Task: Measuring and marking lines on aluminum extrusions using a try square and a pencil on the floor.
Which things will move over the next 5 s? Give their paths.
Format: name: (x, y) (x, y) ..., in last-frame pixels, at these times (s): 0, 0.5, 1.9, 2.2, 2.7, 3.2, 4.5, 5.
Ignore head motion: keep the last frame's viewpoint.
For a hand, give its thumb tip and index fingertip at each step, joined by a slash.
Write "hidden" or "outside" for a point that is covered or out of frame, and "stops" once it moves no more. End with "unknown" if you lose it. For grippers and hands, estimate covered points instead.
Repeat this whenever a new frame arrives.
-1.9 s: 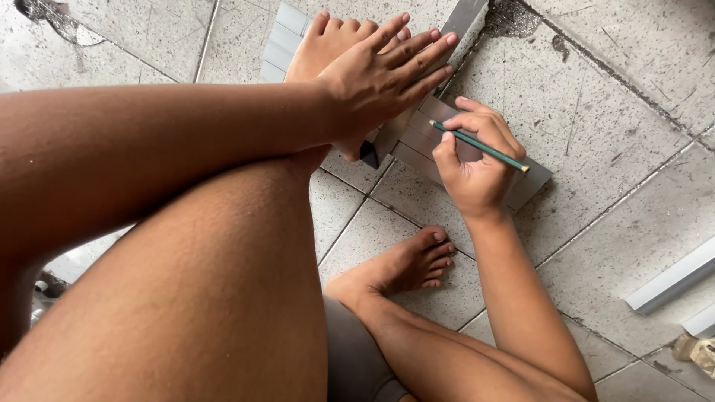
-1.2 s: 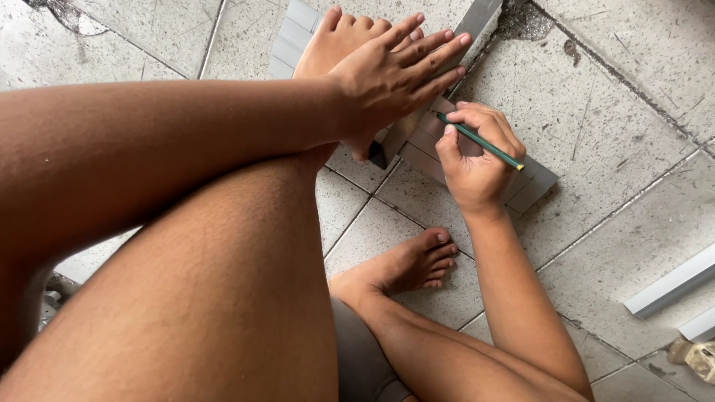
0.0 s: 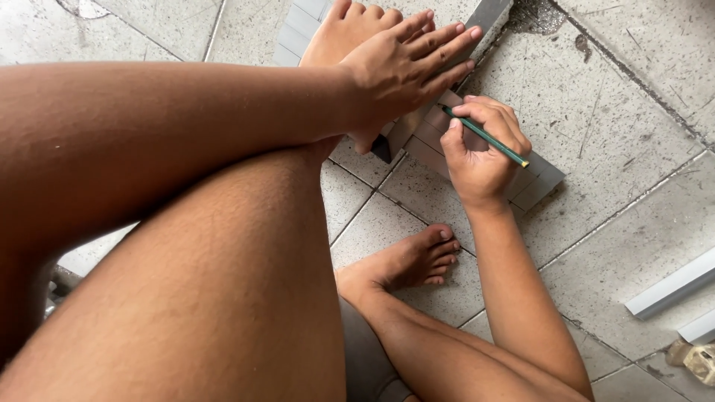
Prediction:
green pencil: (484, 135) (483, 135) (473, 140) (417, 220) (469, 149) (465, 148) (469, 141) (471, 134)
left hand: (361, 166)/(472, 58) (359, 165)/(471, 58) (361, 165)/(469, 61) (363, 164)/(473, 58) (360, 164)/(471, 67) (356, 162)/(460, 78) unknown
right hand: (454, 124)/(457, 112) (454, 122)/(457, 109) (447, 122)/(447, 110) (395, 197)/(398, 193) (428, 176)/(479, 115) (426, 175)/(475, 111) (429, 155)/(463, 116) (429, 151)/(461, 108)

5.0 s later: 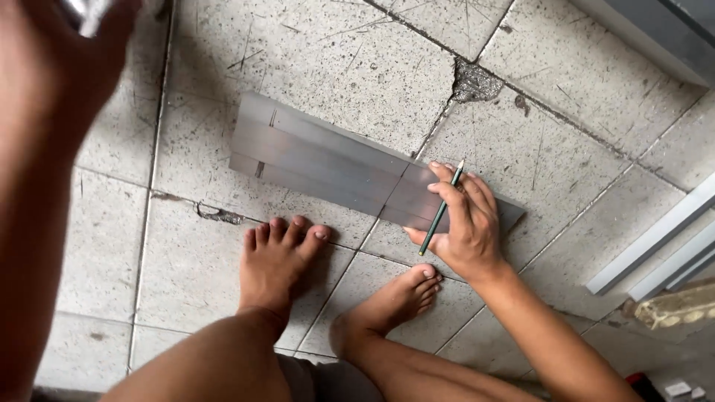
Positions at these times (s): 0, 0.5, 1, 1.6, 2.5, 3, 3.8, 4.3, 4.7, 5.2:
green pencil: (442, 207) (438, 210) (528, 316) (440, 247) (405, 212) (451, 211) outside (598, 355) (463, 233) (297, 191)
metal try square: hidden (86, 58) (86, 58) (86, 58) (192, 60) (238, 63) (260, 59) (274, 50) (261, 48) (257, 56)
left hand: (318, 250)/(317, 231) (310, 237)/(353, 133) (307, 204)/(339, 142) (235, 111)/outside (188, 161)/(176, 155) (228, 127)/(179, 23) (235, 205)/(263, 69) (238, 204)/(259, 76) (224, 215)/(236, 73) (214, 215)/(227, 81)
right hand: (404, 222)/(429, 188) (404, 230)/(429, 190) (493, 291)/(500, 273) (416, 226)/(406, 200) (375, 188)/(366, 171) (413, 183)/(410, 159) (485, 157)/(512, 156) (470, 160)/(500, 157) (425, 194)/(437, 171) (273, 170)/(272, 153)

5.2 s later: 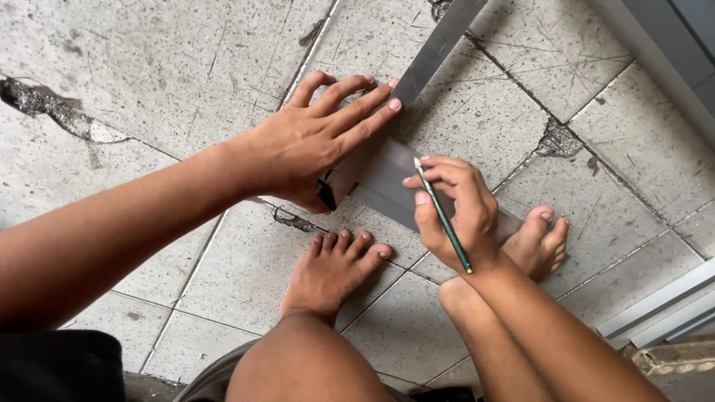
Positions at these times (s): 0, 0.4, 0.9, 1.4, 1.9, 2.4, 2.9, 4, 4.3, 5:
green pencil: (444, 216) (431, 205) (422, 205) (417, 202) (412, 202) (413, 266) (669, 388) (523, 343) stops
metal try square: (411, 84) (415, 85) (413, 85) (411, 84) (409, 82) (383, 73) (307, 33) (344, 52) stops
flat grey aluminum extrusion: (438, 207) (438, 207) (438, 207) (438, 207) (438, 207) (438, 207) (438, 207) (431, 207) (434, 210) (702, 28)
left hand: (318, 215)/(397, 104) (324, 205)/(399, 105) (323, 205)/(399, 107) (322, 207)/(399, 106) (322, 209)/(398, 104) (312, 202)/(374, 91) (275, 171)/(310, 40) (348, 179)/(356, 167) (344, 187)/(347, 170) outside
right hand: (422, 192)/(426, 177) (406, 184)/(397, 173) (398, 187)/(400, 171) (395, 184)/(397, 168) (392, 181)/(390, 168) (387, 245)/(385, 235) (636, 357)/(631, 331) (546, 300)/(544, 286) (574, 307)/(569, 292) outside

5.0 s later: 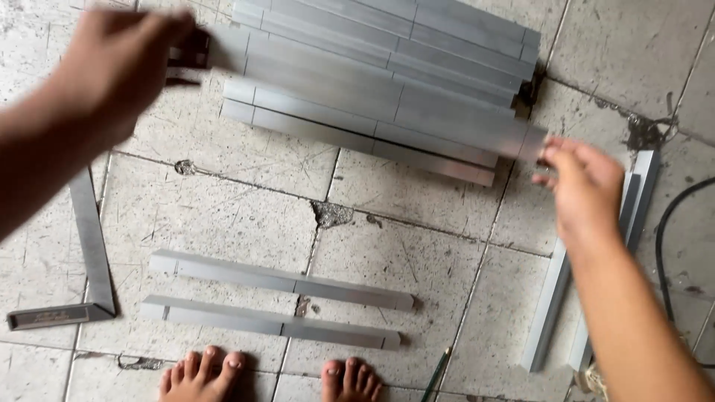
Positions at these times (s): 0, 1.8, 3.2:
bundle of nested aluminum extrusions: (635, 218) (620, 235) (319, 249)
left hand: (179, 94)/(196, 108) (204, 354)/(214, 300) (150, 261)/(144, 243)
right hand: (553, 153)/(545, 145) (600, 272)/(625, 280) (386, 315)/(381, 278)

